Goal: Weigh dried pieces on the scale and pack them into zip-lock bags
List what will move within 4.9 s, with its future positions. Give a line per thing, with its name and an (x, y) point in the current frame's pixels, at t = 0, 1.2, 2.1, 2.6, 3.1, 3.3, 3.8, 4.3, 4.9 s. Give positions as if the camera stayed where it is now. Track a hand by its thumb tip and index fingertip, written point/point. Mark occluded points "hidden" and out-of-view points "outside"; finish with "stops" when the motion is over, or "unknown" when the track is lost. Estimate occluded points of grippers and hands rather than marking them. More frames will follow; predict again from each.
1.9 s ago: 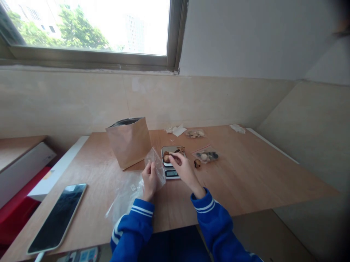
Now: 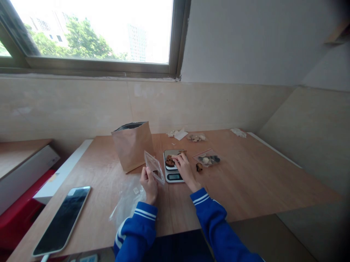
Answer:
bunch of light brown dried slices: (170, 161) (171, 160) (174, 156) (160, 151) (155, 169) (154, 167) (154, 164) hidden hidden
bunch of dark brown dried pieces: (182, 154) (182, 154) (182, 154) (182, 154) (182, 154) (182, 154) (182, 155) (160, 159) (155, 164)

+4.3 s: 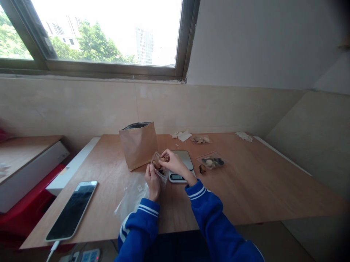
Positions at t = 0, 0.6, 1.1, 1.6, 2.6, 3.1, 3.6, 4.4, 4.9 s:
clear zip-lock bag: (160, 168) (161, 172) (160, 174) (161, 170) (184, 172) (180, 179) (181, 183) stops
bunch of dark brown dried pieces: (165, 158) (160, 162) (158, 170) (160, 170) hidden hidden hidden hidden hidden
right hand: (159, 162)/(161, 158) (154, 164)/(156, 164) (158, 171)/(163, 174) (160, 161)/(160, 161) (204, 168)/(188, 164) (196, 170)/(189, 173) (199, 173)/(193, 172) stops

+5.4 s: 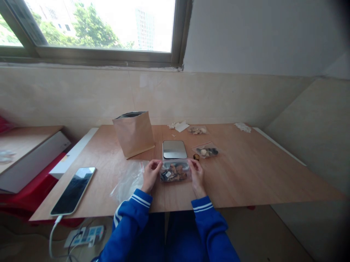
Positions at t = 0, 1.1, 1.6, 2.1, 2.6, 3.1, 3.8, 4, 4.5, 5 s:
clear zip-lock bag: (175, 171) (174, 173) (174, 174) (173, 174) (172, 174) (172, 175) (172, 176) (172, 175) (170, 175) (169, 175)
left hand: (162, 163)/(162, 163) (164, 164)/(163, 165) (165, 164)/(165, 165) (167, 165)/(166, 166) stops
right hand: (189, 161)/(188, 161) (187, 162)/(186, 162) (184, 163)/(183, 163) (181, 165)/(180, 165) (180, 165)/(179, 165) (177, 167)/(176, 167) (178, 166)/(176, 167) (178, 166)/(177, 167) (174, 167)/(174, 169) (171, 167)/(170, 167)

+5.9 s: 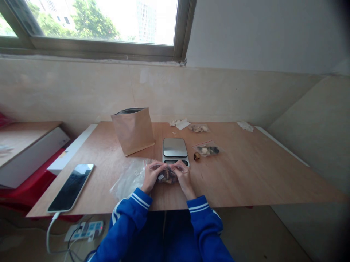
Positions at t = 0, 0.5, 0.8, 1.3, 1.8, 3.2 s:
clear zip-lock bag: (168, 174) (168, 173) (169, 173) (198, 161) (218, 158) (221, 154)
curled dark dried piece: (197, 156) (197, 156) (197, 156) (197, 156) (197, 156) (180, 147)
left hand: (166, 165)/(166, 167) (156, 158)/(164, 166) (149, 157)/(165, 164) (150, 156)/(165, 163) (159, 156)/(169, 165) (124, 117)/(126, 110)
right hand: (170, 165)/(171, 169) (178, 161)/(173, 166) (187, 159)/(178, 165) (218, 147)/(210, 157) (220, 156)/(228, 151) (183, 157)/(179, 150)

